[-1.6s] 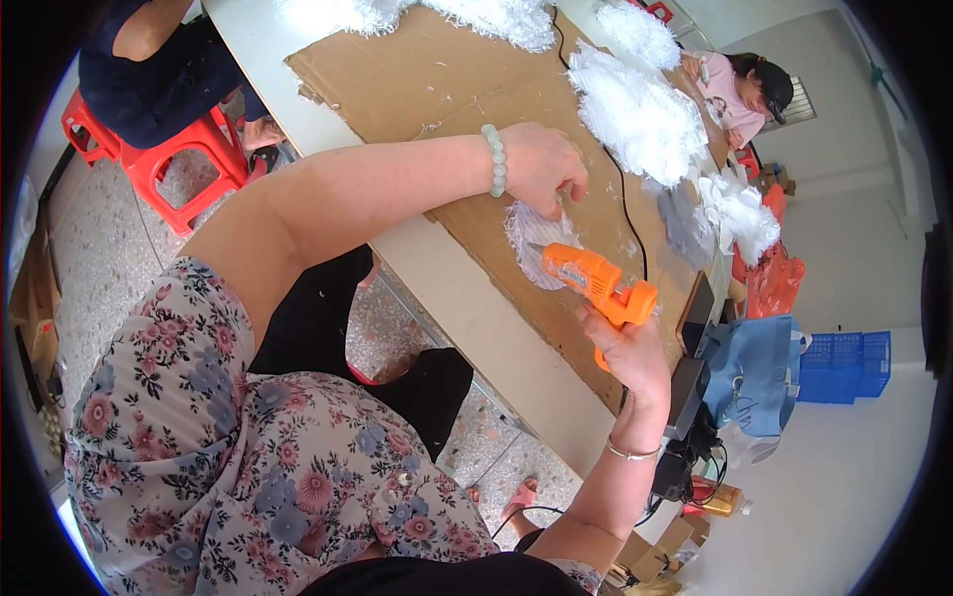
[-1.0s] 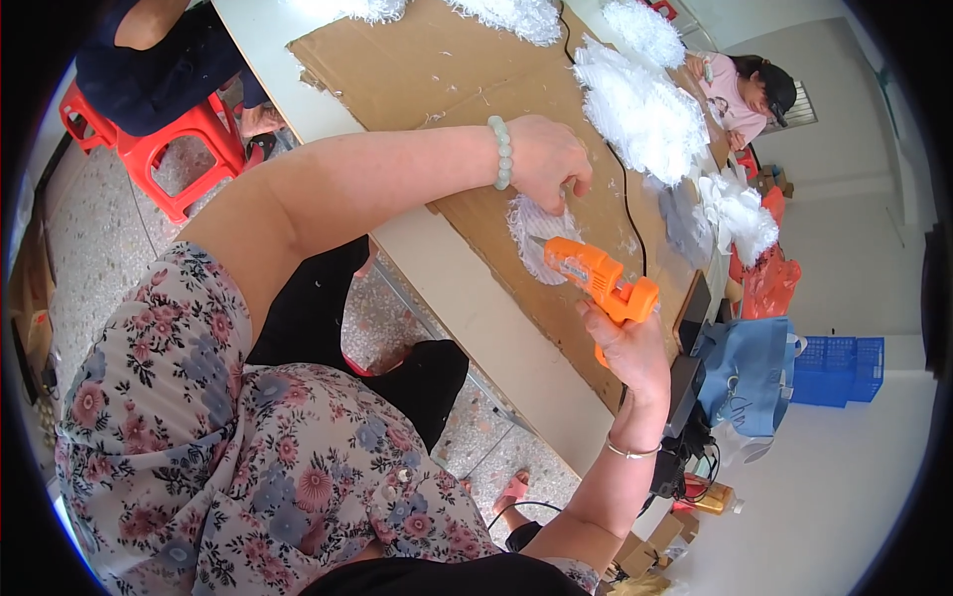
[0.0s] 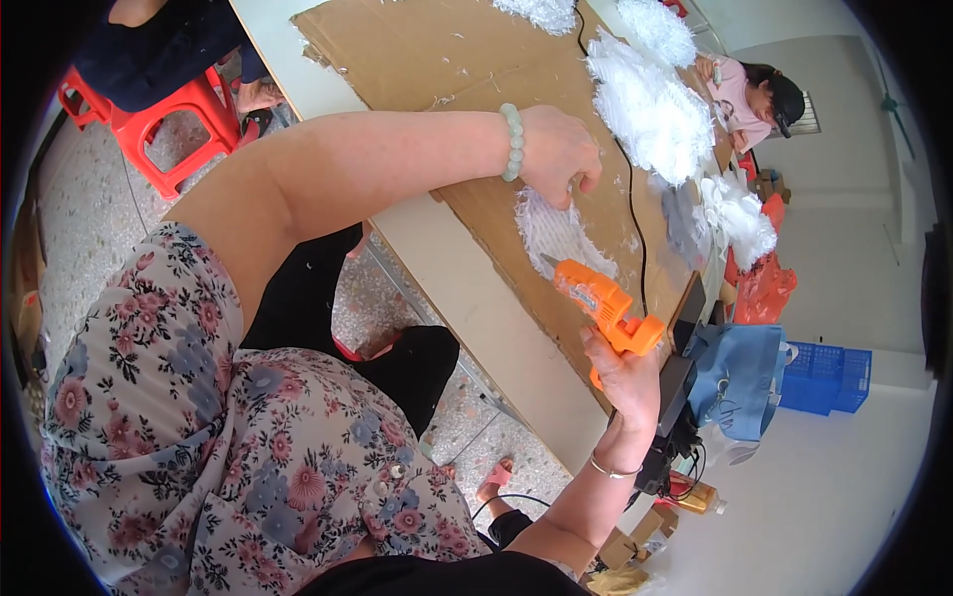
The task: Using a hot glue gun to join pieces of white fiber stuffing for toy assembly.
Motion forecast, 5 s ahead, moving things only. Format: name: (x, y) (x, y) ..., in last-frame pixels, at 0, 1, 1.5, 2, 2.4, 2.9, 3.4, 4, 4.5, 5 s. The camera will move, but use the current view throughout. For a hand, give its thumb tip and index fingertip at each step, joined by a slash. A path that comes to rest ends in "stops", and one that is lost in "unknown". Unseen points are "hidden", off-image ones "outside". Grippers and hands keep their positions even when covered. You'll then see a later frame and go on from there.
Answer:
orange hot glue gun: (608, 307) (619, 317) (616, 318) (613, 319) (623, 318) (616, 318) (604, 306) (627, 321) (651, 336) (652, 233)
white fringed fabric wing piece: (558, 238) (558, 237) (558, 238) (559, 240) (559, 239) (560, 239) (556, 239) (558, 239) (559, 236) (580, 234)
right hand: (583, 338)/(591, 330) (594, 343)/(603, 333) (594, 339)/(598, 332) (591, 343)/(593, 337) (600, 344)/(603, 334) (595, 346)/(600, 337) (577, 338)/(586, 325) (601, 345)/(613, 333) (627, 352)/(635, 343) (644, 228)/(638, 225)

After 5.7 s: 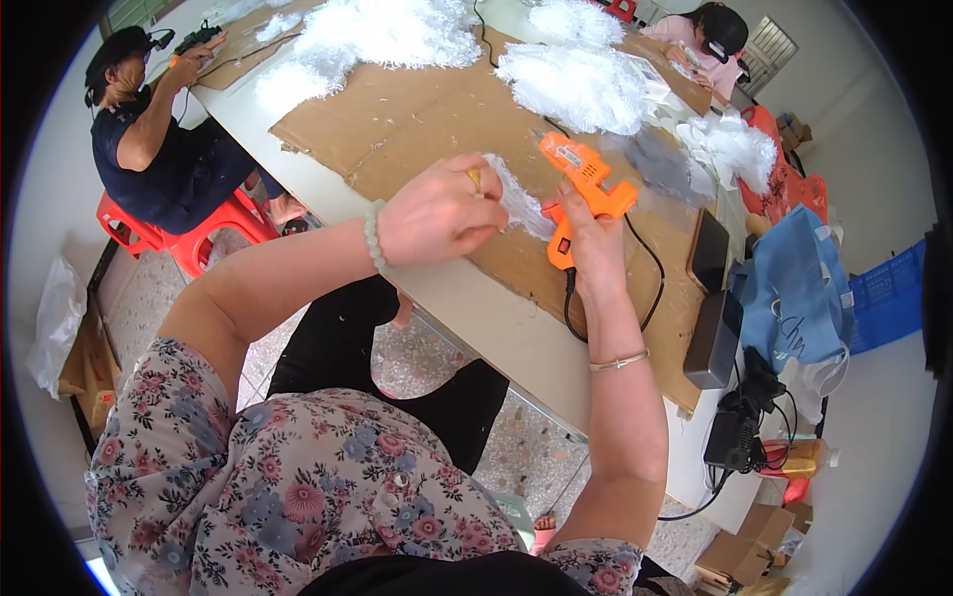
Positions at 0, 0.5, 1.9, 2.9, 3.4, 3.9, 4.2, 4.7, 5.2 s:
left hand: (488, 225)/(493, 220) (480, 183)/(486, 167) (485, 189)/(482, 182) (458, 153)/(463, 147) (475, 154)/(488, 152) (501, 147)/(497, 145) (501, 212)/(499, 200) (512, 195)/(509, 190) (485, 194)/(482, 189)

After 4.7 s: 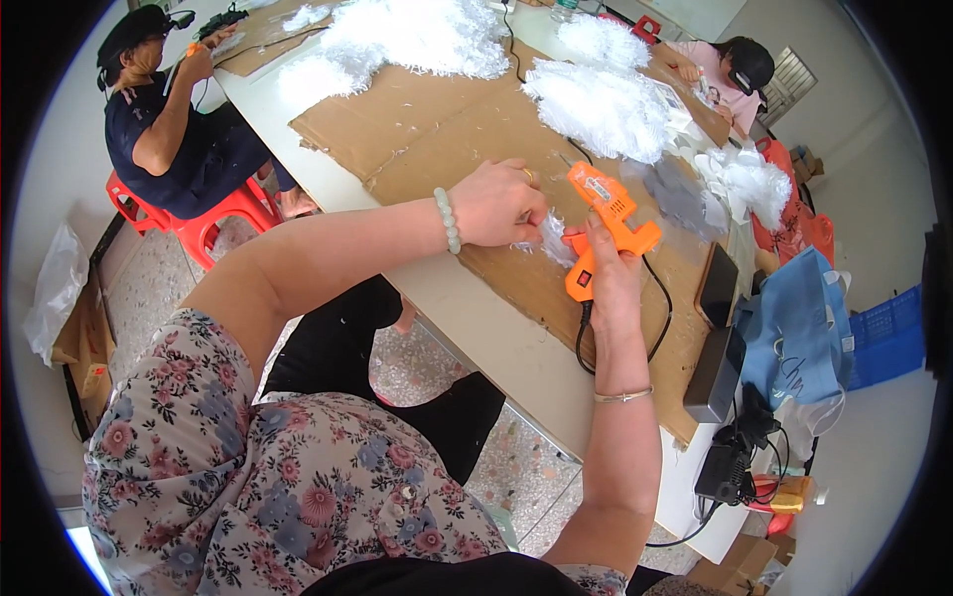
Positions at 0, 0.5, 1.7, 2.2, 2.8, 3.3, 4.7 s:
orange hot glue gun: (609, 213) (610, 215) (676, 220) (657, 328) (647, 319) (641, 327) (619, 309)
white fringed fabric wing piece: (545, 232) (532, 222) (547, 241) (567, 256) (568, 260) (567, 258) (559, 252)
left hand: (533, 221)/(530, 215) (507, 218)/(504, 213) (551, 206)/(554, 205) (542, 238)/(538, 241) (541, 239)/(542, 243) (543, 240)/(533, 242) (551, 225)/(562, 227)
right hand: (592, 217)/(587, 212) (595, 216)/(590, 212) (665, 222)/(651, 213) (638, 342)/(650, 326) (622, 332)/(633, 321) (621, 341)/(626, 346) (598, 327)/(608, 322)

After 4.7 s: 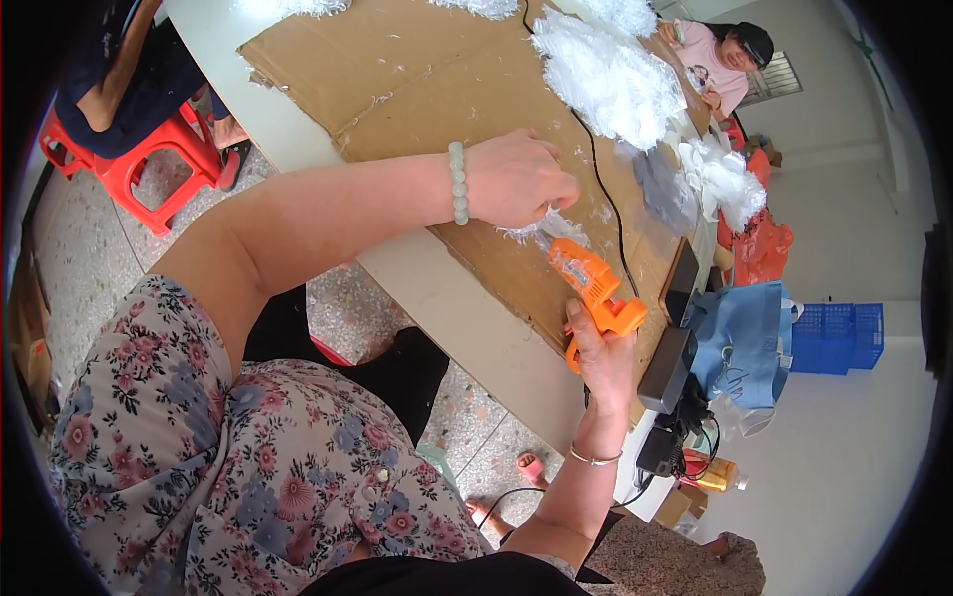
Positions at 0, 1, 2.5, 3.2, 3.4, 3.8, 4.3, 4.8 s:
orange hot glue gun: (594, 291) (644, 229) (633, 222) (642, 227) (641, 227) (641, 228) (642, 227) (620, 202)
white fringed fabric wing piece: (545, 226) (556, 229) (544, 203) (552, 207) (551, 212) (549, 203) (546, 209) (542, 209)
left hand: (541, 198)/(551, 201) (530, 236)/(539, 230) (530, 200)/(530, 201) (571, 195)/(550, 191) (581, 211)/(558, 199) (545, 201)/(561, 195) (541, 205)/(537, 205) (540, 233)/(545, 214)
right hand: (573, 306)/(580, 300) (643, 222)/(623, 224) (632, 207)/(618, 205) (640, 213)/(629, 208) (640, 212)/(629, 207) (638, 213)/(627, 207) (640, 213)/(631, 207) (615, 192)/(606, 185)

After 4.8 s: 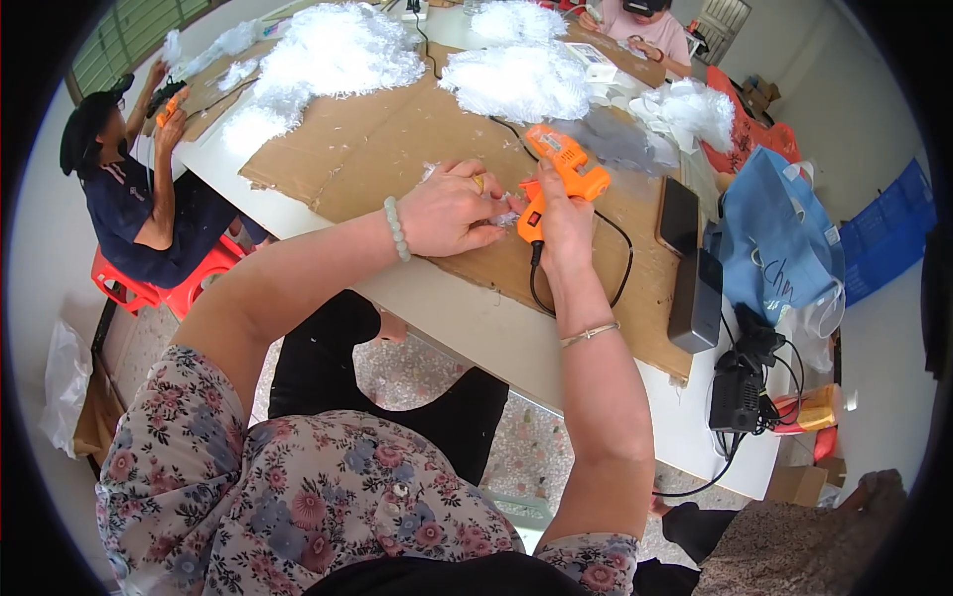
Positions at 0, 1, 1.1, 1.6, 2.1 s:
orange hot glue gun: (560, 170) (566, 164) (577, 163) (564, 171) (604, 180)
white fringed fabric wing piece: (488, 210) (486, 207) (490, 205) (468, 203) (466, 207)
left hand: (497, 232)/(497, 215) (483, 200)/(487, 172) (489, 212)/(495, 179) (492, 176)/(486, 164) (477, 208)/(480, 176)
right hand: (546, 162)/(542, 163) (552, 160)/(542, 164) (567, 159)/(557, 164) (552, 167)/(545, 168) (594, 166)/(582, 172)

